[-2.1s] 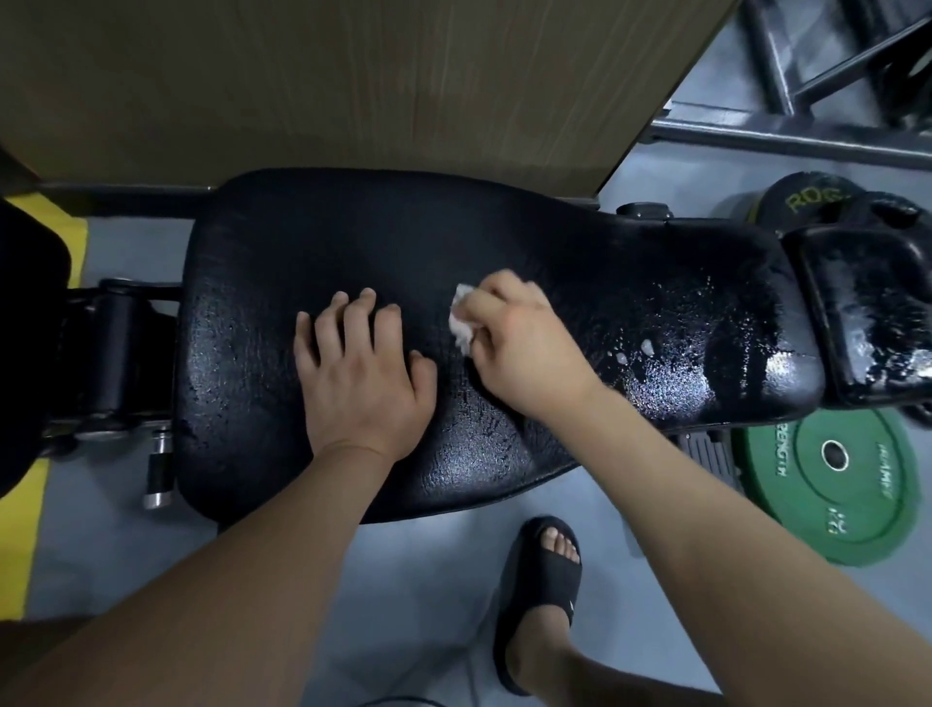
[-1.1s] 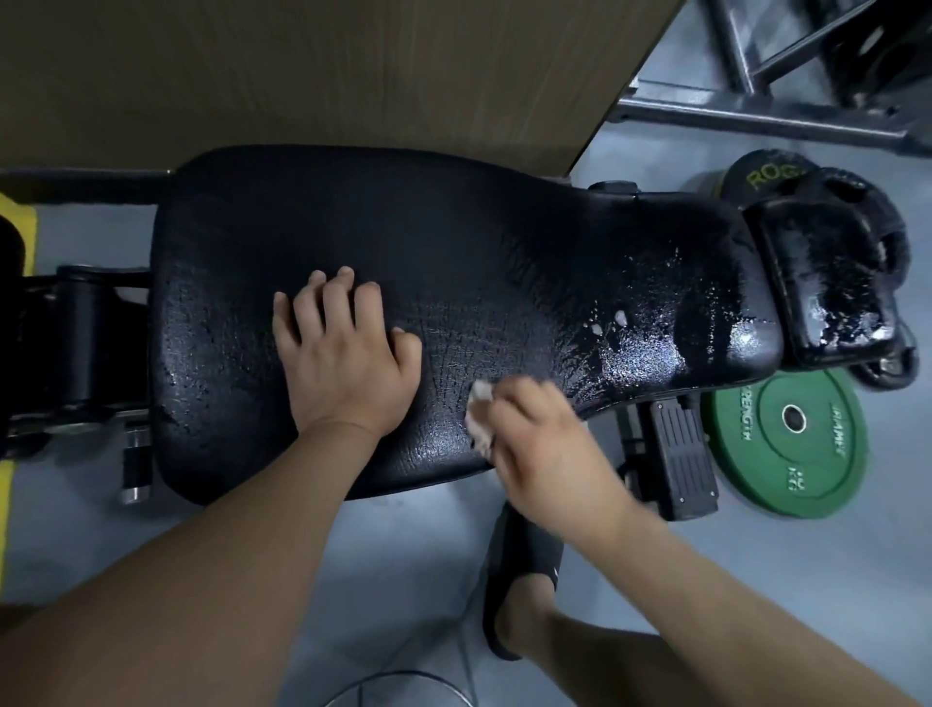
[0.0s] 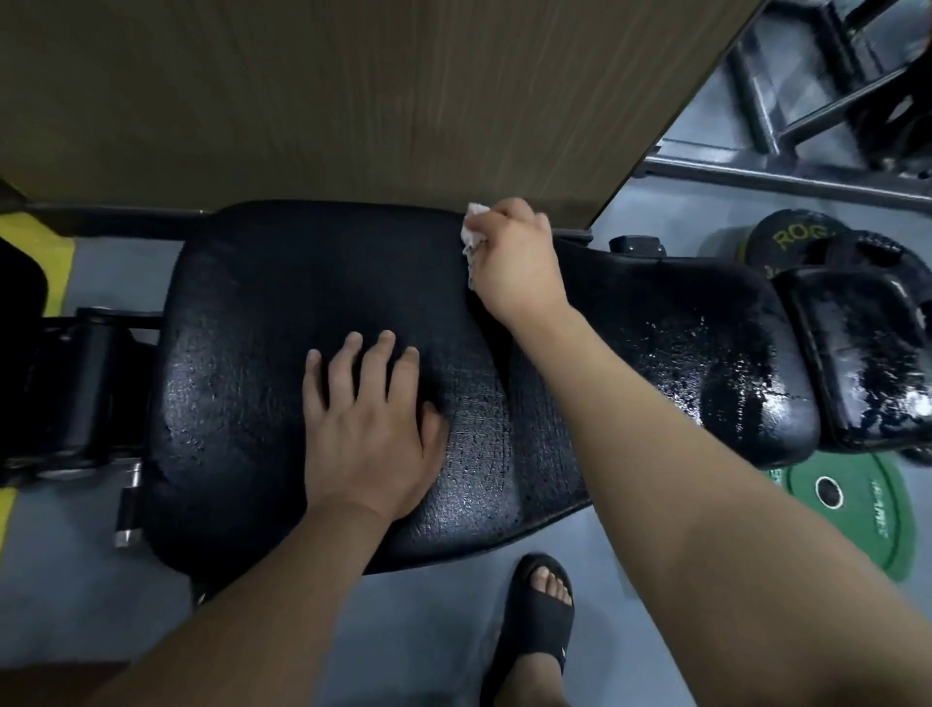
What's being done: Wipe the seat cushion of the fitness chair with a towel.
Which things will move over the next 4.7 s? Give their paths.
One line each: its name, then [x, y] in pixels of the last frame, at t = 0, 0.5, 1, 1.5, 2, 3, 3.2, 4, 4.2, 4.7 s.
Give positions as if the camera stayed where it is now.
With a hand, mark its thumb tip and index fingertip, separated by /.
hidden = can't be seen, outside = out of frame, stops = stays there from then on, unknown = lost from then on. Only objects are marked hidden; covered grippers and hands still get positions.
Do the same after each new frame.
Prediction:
small white wiping towel: [473, 236] [471, 225] [498, 227] [485, 226] [506, 227] [546, 249] [524, 245] [567, 259] [489, 283] [527, 276]
right hand: [493, 242]/[472, 234] [467, 243]/[472, 257] [522, 249]/[500, 232] [514, 239]/[493, 240] [533, 238]/[507, 228] [545, 281]/[548, 267] [525, 273]/[520, 266] [571, 287]/[563, 277] [505, 316]/[495, 304] [531, 314]/[529, 291]

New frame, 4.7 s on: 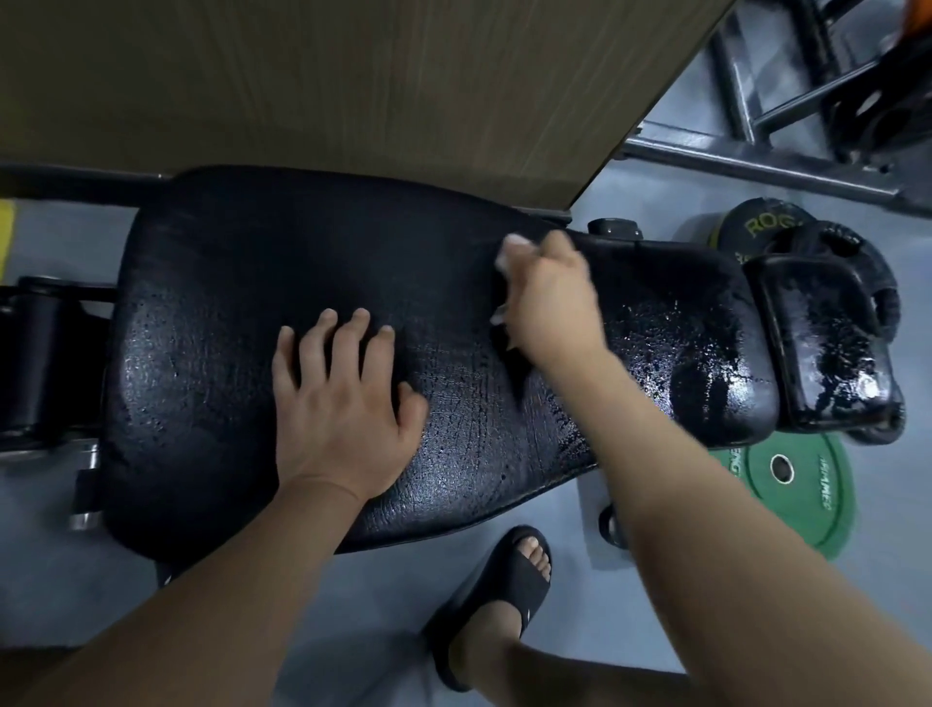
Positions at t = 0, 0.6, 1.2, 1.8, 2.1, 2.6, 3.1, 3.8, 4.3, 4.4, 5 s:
small white wiping towel: [508, 257] [545, 261] [482, 300] [516, 327] [540, 327] [513, 391] [521, 443] [541, 427] [543, 432] [561, 397] [544, 419]
left hand: [397, 382]/[372, 335] [394, 385]/[370, 337] [399, 384]/[372, 335] [397, 387]/[374, 338] [397, 384]/[372, 337] [417, 362]/[414, 349] [463, 390]/[476, 417] [548, 439]/[497, 447] [570, 384]/[544, 449] [568, 389]/[536, 446] [499, 442]/[511, 411]
right hand: [511, 295]/[510, 272] [546, 294]/[540, 281] [493, 350]/[484, 317] [516, 292]/[508, 280] [564, 300]/[560, 299] [534, 350]/[540, 355] [600, 398]/[606, 407] [617, 374]/[612, 415] [590, 382]/[544, 431] [567, 387]/[548, 433] [589, 445]/[584, 401]

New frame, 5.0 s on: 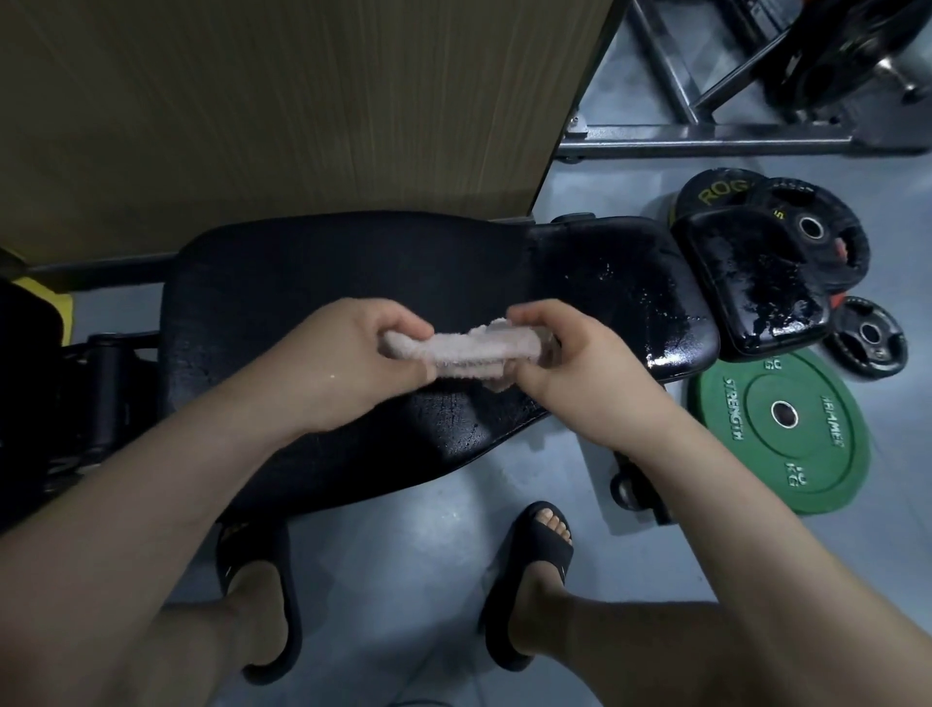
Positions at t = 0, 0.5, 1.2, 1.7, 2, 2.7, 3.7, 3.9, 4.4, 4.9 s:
small white wiping towel: [469, 350] [479, 385] [557, 329] [534, 342] [529, 314] [480, 356] [498, 271] [494, 253] [445, 253] [469, 244]
left hand: [434, 368]/[440, 345] [458, 317]/[479, 376] [455, 442]/[453, 341] [448, 443]/[455, 344] [450, 441]/[455, 339] [451, 440]/[450, 337] [460, 434]/[437, 327] [459, 436]/[426, 324] stops
right hand: [510, 366]/[503, 335] [458, 383]/[472, 374] [575, 356]/[561, 347] [532, 364]/[542, 361] [538, 335]/[537, 322] [508, 384]/[486, 361] [514, 288]/[501, 273] [509, 276]/[497, 257] [462, 280]/[448, 263] [490, 265]/[474, 251]

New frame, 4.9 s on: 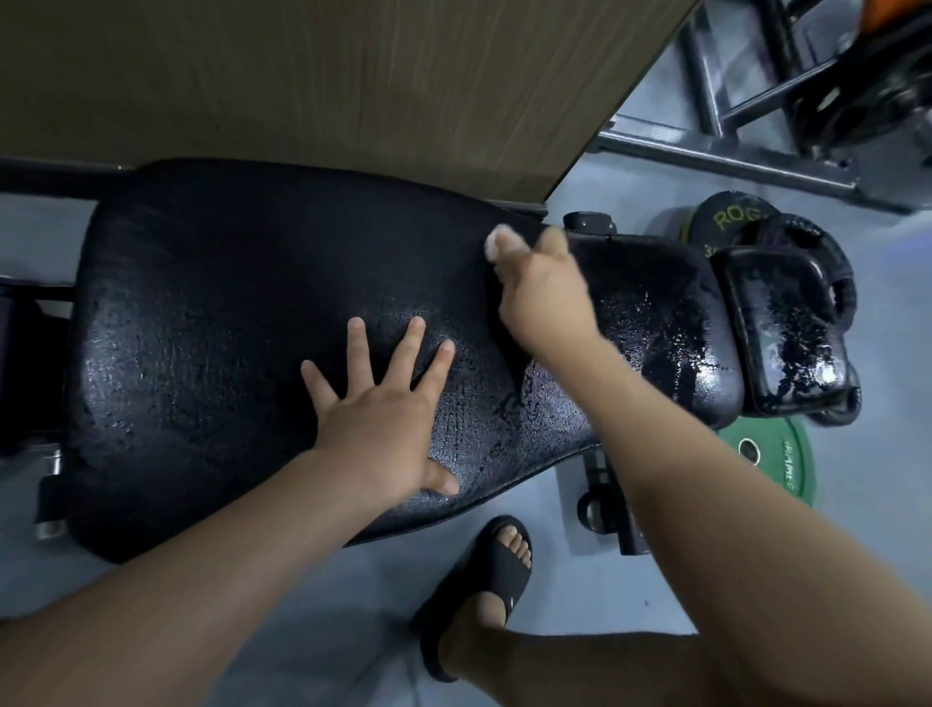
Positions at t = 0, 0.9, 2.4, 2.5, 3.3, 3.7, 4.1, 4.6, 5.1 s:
small white wiping towel: [501, 242] [497, 445] [616, 408] [617, 413] [649, 416] [657, 411] [645, 393] [617, 360] [570, 374]
left hand: [461, 482]/[447, 334] [447, 453]/[441, 346] [501, 402]/[480, 351] stops
right hand: [522, 273]/[505, 252] [513, 484]/[493, 429] [628, 444]/[611, 411] [636, 447]/[618, 408] [680, 453]/[656, 418] [677, 442]/[664, 418] [671, 422]/[649, 395] [632, 395]/[614, 367] [587, 413]/[568, 374]

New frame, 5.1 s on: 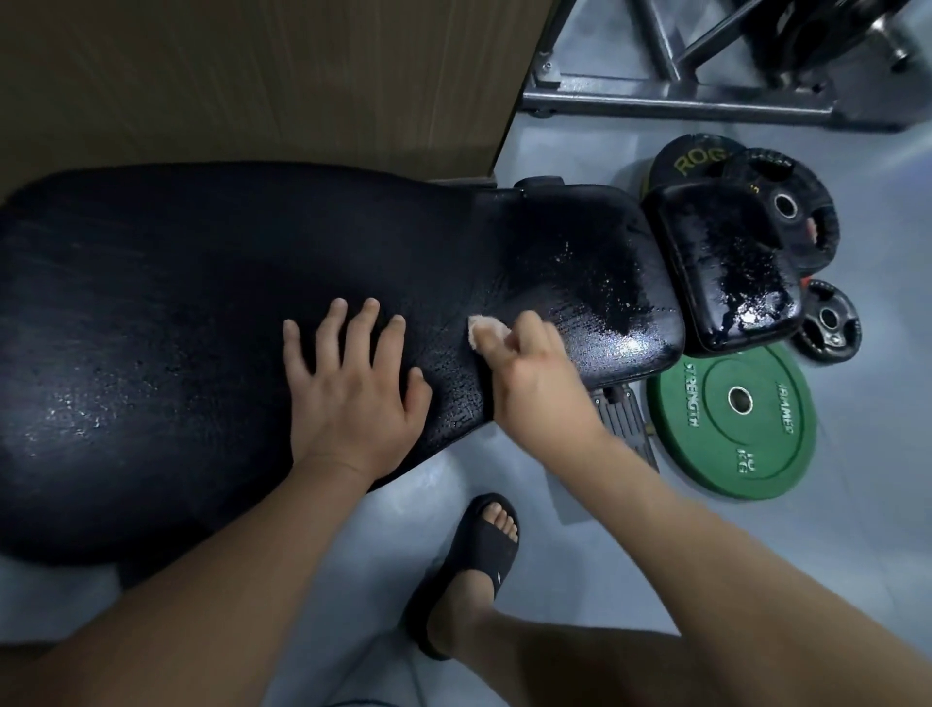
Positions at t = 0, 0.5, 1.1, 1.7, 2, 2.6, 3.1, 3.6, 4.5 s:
small white wiping towel: [485, 331] [497, 280] [482, 258] [514, 208] [487, 200] [422, 185] [459, 263] [307, 453] [365, 580]
left hand: [410, 368]/[386, 319] [409, 365]/[386, 316] [407, 368]/[384, 319] [409, 367]/[386, 318] [409, 370]/[387, 320] [404, 373]/[383, 323] [406, 364]/[395, 327] [309, 405]/[300, 411] [289, 585]/[315, 566]
right hand: [508, 368]/[483, 331] [516, 313]/[493, 279] [495, 296]/[482, 269] [529, 239]/[520, 222] [509, 237]/[494, 217] [436, 214]/[428, 209] [464, 229]/[448, 232] [311, 457]/[318, 410] [375, 555]/[393, 549]

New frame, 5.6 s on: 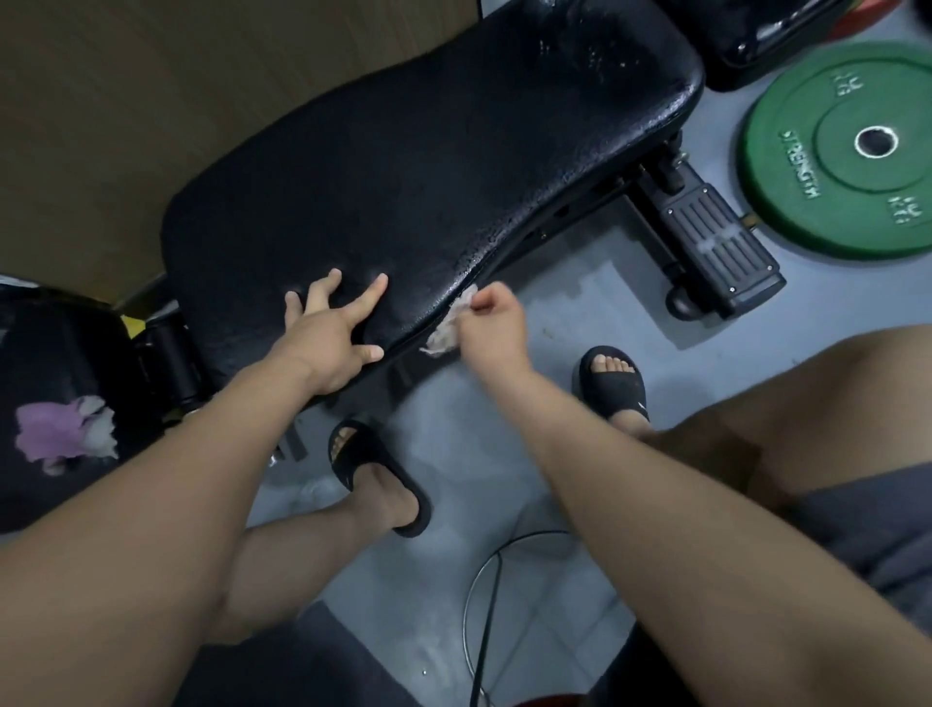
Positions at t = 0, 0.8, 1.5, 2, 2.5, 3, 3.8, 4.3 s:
small white wiping towel: [449, 325] [356, 388] [403, 361] [523, 228] [534, 229] [568, 196] [647, 128] [703, 81]
left hand: [377, 346]/[380, 274] [309, 369]/[321, 302] [306, 368]/[315, 307] [455, 264]/[451, 196] [471, 256]/[466, 156] [470, 257]/[468, 152] [471, 258]/[473, 144] [470, 259]/[476, 137]
right hand: [469, 319]/[471, 309] [369, 379]/[378, 376] [418, 362]/[426, 348] [529, 220]/[532, 217] [543, 224]/[545, 220] [578, 180]/[579, 191] [650, 128]/[646, 126] [702, 93]/[688, 74]

